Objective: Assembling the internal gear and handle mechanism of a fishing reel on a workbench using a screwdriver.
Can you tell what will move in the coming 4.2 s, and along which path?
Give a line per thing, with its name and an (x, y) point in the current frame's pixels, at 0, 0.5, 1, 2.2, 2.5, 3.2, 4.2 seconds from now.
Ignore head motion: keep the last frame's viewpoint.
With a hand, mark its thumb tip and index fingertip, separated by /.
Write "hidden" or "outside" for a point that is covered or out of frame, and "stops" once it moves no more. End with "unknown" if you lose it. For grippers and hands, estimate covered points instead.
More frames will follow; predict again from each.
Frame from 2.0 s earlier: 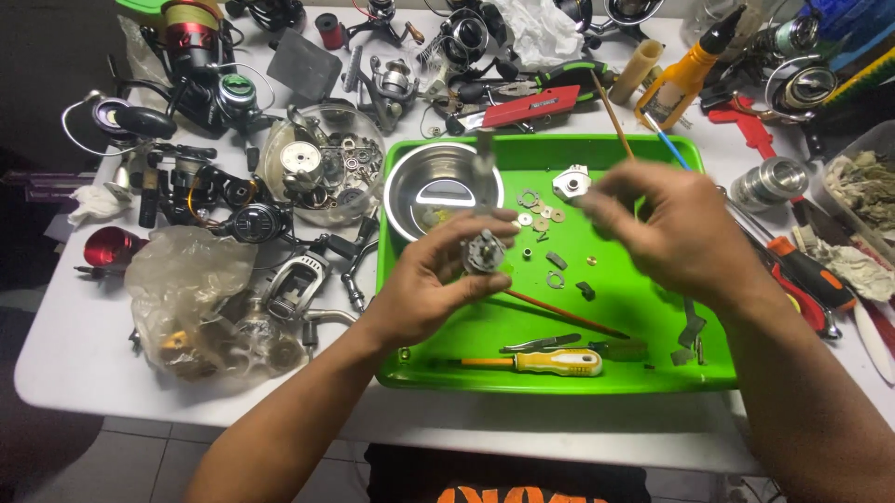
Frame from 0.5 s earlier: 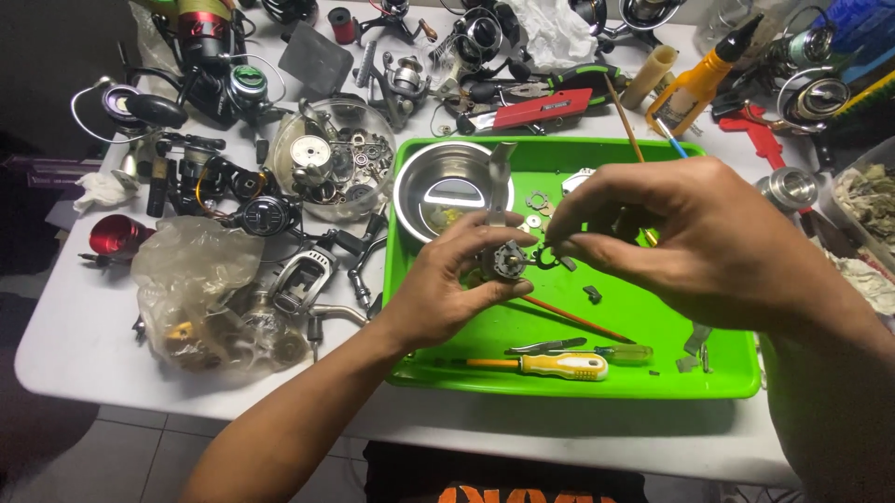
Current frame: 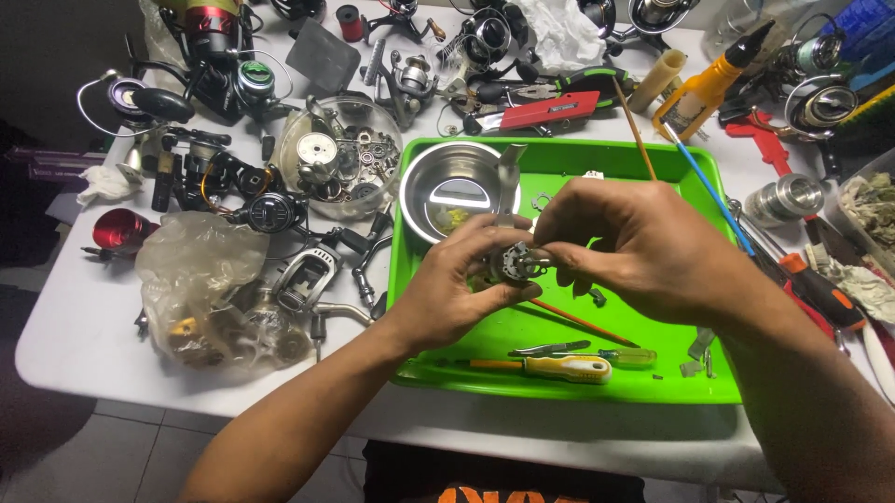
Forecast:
left hand: (534, 294)/(537, 243) (530, 292)/(541, 243) (530, 292)/(539, 244) (524, 291)/(531, 239) (521, 288)/(529, 239) stops
right hand: (540, 261)/(538, 253) (529, 295)/(546, 259) (527, 291)/(532, 264) (526, 292)/(538, 253) (528, 289)/(541, 263) stops

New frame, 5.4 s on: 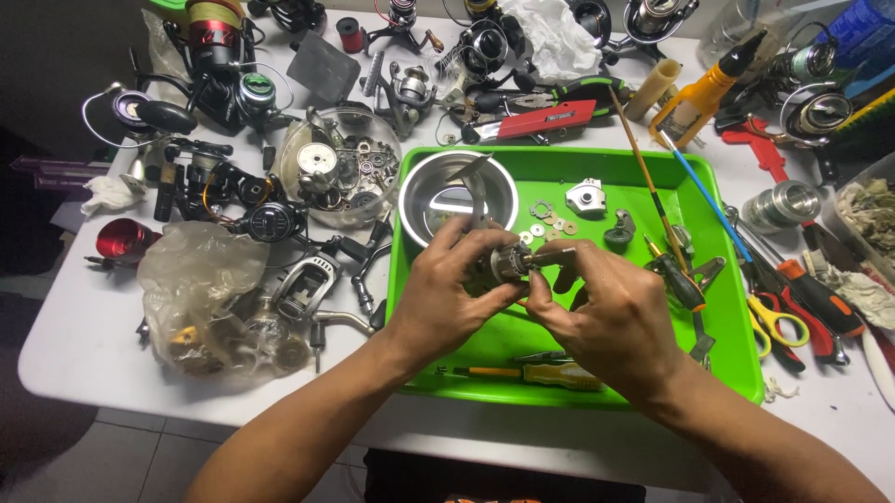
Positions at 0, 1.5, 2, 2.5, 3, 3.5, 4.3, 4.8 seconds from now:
grey fishing reel body with shaft: (502, 261) (513, 270) (511, 268) (513, 267) (513, 268) (512, 269) (519, 271) (522, 276)
round notched grey retainer: (516, 260) (531, 267) (529, 265) (531, 263) (531, 265) (531, 266) (529, 268) (535, 273)
left hand: (520, 289)/(518, 238) (532, 305)/(533, 248) (531, 301)/(529, 246) (532, 302)/(528, 246) (531, 304)/(529, 246) (532, 305)/(529, 247) (527, 299)/(538, 257) (533, 309)/(541, 266)
right hand: (535, 278)/(544, 254) (552, 287)/(554, 286) (554, 280)/(555, 280) (558, 279)/(555, 282) (561, 278)/(553, 277) (556, 283)/(551, 283) (562, 286)/(563, 271) (564, 300)/(556, 278)

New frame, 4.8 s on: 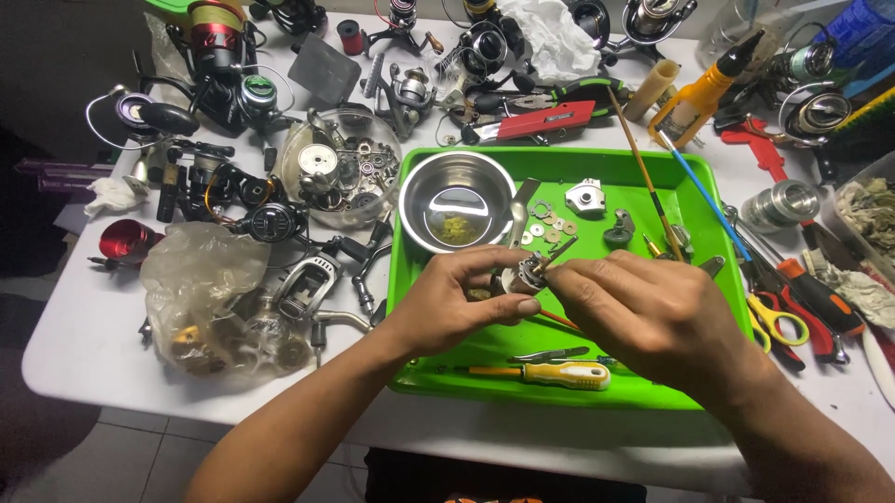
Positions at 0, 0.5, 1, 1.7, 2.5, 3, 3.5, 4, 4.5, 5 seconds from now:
grey fishing reel body with shaft: (520, 275) (518, 275) (510, 271) (509, 266) (510, 268) (510, 270) (509, 268) (500, 258) (512, 293) (516, 314)
round notched grey retainer: (533, 272) (532, 275) (527, 271) (526, 265) (529, 266) (535, 267) (552, 259) (617, 230) hidden hidden
left hand: (531, 308)/(540, 265) (531, 308)/(535, 263) (528, 303)/(529, 252) (530, 304)/(526, 248) (527, 300)/(525, 250) (530, 304)/(528, 253) (528, 301)/(524, 251) (522, 287)/(514, 240) (530, 331)/(533, 274) (528, 350)/(542, 300)
right hand: (562, 299)/(554, 277) (579, 256)/(582, 272) (584, 278)/(597, 266) (550, 283)/(549, 273) (554, 289)/(549, 277) (548, 297)/(547, 285) (572, 286)/(568, 276) (643, 248)/(632, 258) (563, 312)/(563, 302) (587, 281)/(587, 275)

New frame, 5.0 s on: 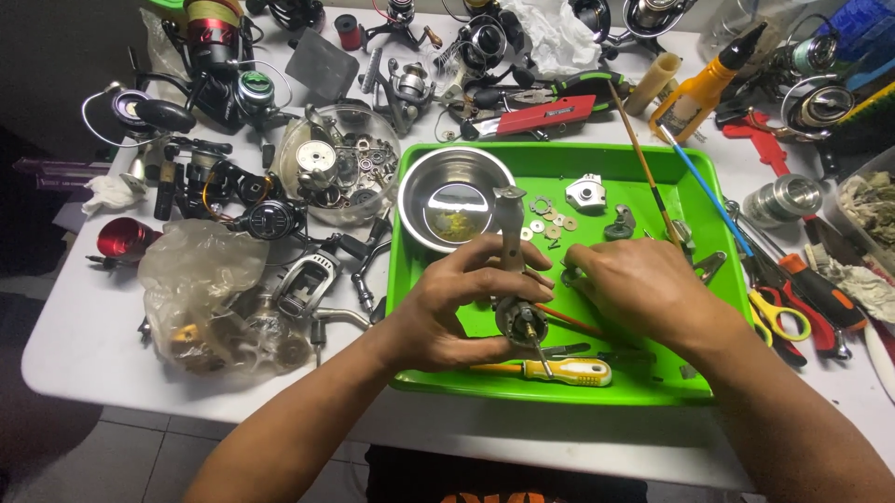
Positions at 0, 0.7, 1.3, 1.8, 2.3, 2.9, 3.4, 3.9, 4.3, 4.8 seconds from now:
grey fishing reel body with shaft: (517, 310) (509, 271) (504, 263) (506, 266) (500, 265) (505, 274) (510, 284) (515, 290) stops
thin dark ring with tab: (572, 277) (584, 246) (545, 287) (523, 271) (510, 268) (517, 278) (519, 290) (526, 295) stops
left hand: (529, 347)/(543, 296) (531, 305)/(528, 250) (527, 287)/(514, 243) (526, 282)/(515, 245) (527, 297)/(512, 246) (530, 302)/(522, 253) (534, 321)/(532, 269) (536, 321)/(534, 273) stops
right hand: (588, 277)/(588, 271) (599, 256)/(606, 254) (562, 301)/(568, 297) (539, 280)/(545, 291) (550, 298)/(552, 289) (551, 312)/(537, 293) (569, 318)/(548, 300) (550, 314)/(555, 288) (553, 322)/(553, 294) (560, 301)/(555, 294)

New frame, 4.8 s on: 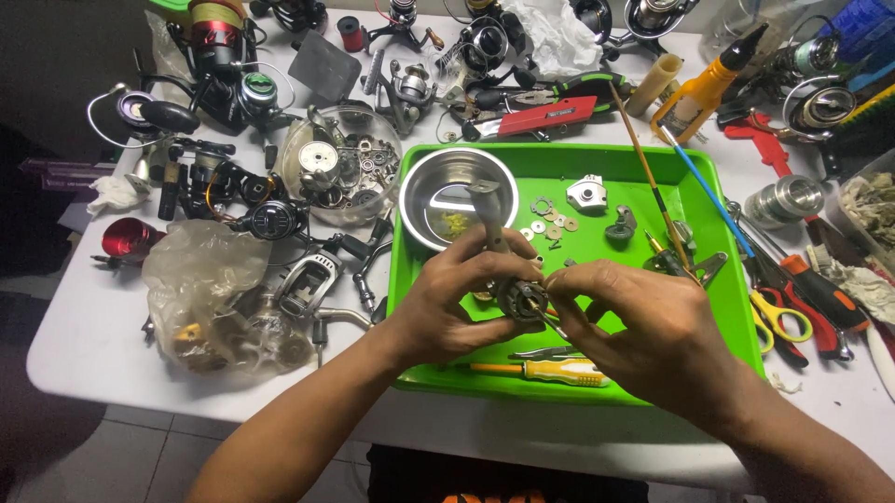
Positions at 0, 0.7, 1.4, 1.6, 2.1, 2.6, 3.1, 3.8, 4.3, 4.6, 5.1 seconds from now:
grey fishing reel body with shaft: (517, 293) (500, 269) (510, 284) (507, 278) (499, 265) (498, 265) (502, 274) (506, 281) stops
thin dark ring with tab: (529, 299) (509, 274) (524, 290) (517, 282) (509, 268) (508, 269) (513, 279) (518, 287) stops
metal tweezers: (545, 352) (545, 352) (545, 352) (545, 352) (531, 354) (568, 298) (565, 287) (563, 289) (562, 292) (563, 297) (563, 304)
left hand: (535, 321)/(536, 275) (526, 294)/(512, 250) (529, 314)/(530, 268) (526, 311)/(525, 264) (524, 295)/(516, 243) (524, 291)/(508, 244) (525, 294)/(511, 256) (529, 309)/(521, 263) stops
right hand: (559, 302)/(554, 294) (531, 328)/(528, 277) (570, 328)/(537, 306) (554, 315)/(572, 298) (552, 364)/(545, 346) (579, 326)/(585, 319) (575, 308)/(563, 281) (577, 301)/(563, 289) (574, 303)/(561, 291) (577, 311)/(565, 297) (575, 317)/(564, 298)

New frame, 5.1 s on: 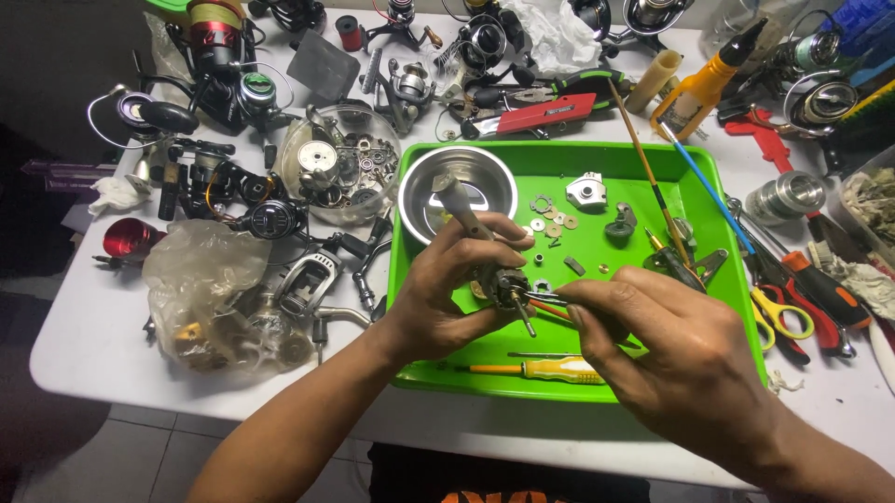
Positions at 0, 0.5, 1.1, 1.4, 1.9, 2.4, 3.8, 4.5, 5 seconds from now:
grey fishing reel body with shaft: (502, 282) (498, 264) (496, 253) (498, 250) (492, 250) (492, 253) (493, 257) (499, 264) (510, 280)
thin dark ring with tab: (513, 289) (572, 305) (562, 251) (541, 241) (506, 250) (505, 253) (503, 260) (509, 269) (521, 284)
metal tweezers: (559, 300) (614, 304) (597, 273) (569, 260) (523, 270) (527, 276) (530, 280) (534, 287) (554, 313)
left hand: (522, 308)/(517, 261) (522, 291)/(511, 245) (522, 284)/(507, 235) (521, 281)/(506, 231) (517, 275)/(501, 231) (516, 275)/(497, 232) (518, 280)/(498, 236) (526, 288)/(510, 244) (530, 306)/(523, 260)
right hand: (574, 313)/(562, 295) (650, 310)/(620, 302) (642, 278)/(624, 263) (589, 289)/(584, 259) (544, 288)/(532, 273) (549, 303)/(536, 281) (551, 295)/(547, 287) (560, 308)/(552, 294) (564, 322)/(551, 294)

